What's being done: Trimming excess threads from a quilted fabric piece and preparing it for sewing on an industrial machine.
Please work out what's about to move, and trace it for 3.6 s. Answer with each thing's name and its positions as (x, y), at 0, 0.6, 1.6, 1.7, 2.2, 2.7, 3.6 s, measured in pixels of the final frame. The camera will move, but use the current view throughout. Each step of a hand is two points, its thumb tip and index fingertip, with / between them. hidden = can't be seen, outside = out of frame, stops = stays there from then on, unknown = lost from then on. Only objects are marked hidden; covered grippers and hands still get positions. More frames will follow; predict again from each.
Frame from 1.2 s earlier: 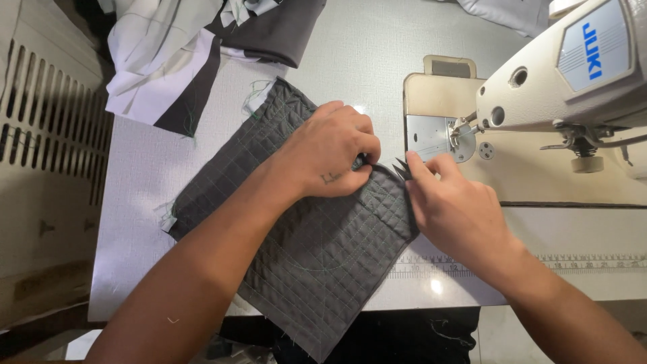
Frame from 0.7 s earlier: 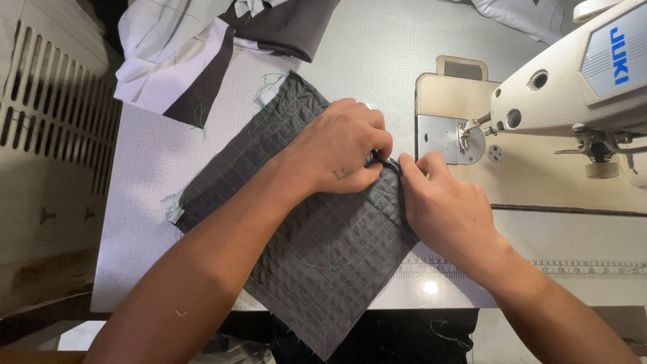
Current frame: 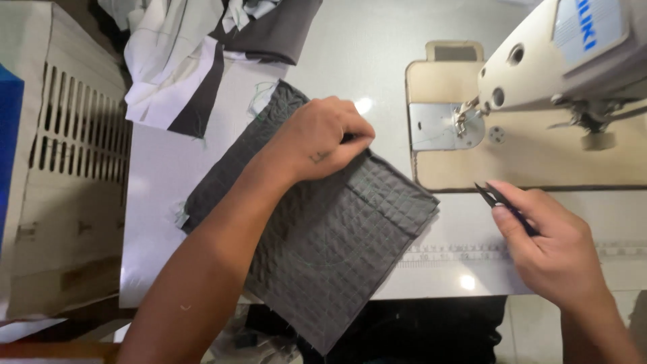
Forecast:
dark gray quilted fabric piece: (311, 212) (302, 210) (305, 210) (304, 208) (311, 203) (407, 156) (325, 190)
thread snips with dark handle: (508, 208) (386, 181) (382, 172) (378, 169) (429, 164) (417, 197) (394, 259)
left hand: (370, 139)/(370, 144) (357, 150)/(352, 151) (375, 142)/(363, 153) (376, 143)/(363, 152) (371, 125)/(359, 136) unknown
right hand: (501, 212)/(493, 185) (393, 192)/(392, 175) (388, 184)/(382, 164) (384, 179)/(380, 164) (402, 183)/(414, 157) (501, 181)/(486, 210) (376, 270)/(369, 240)

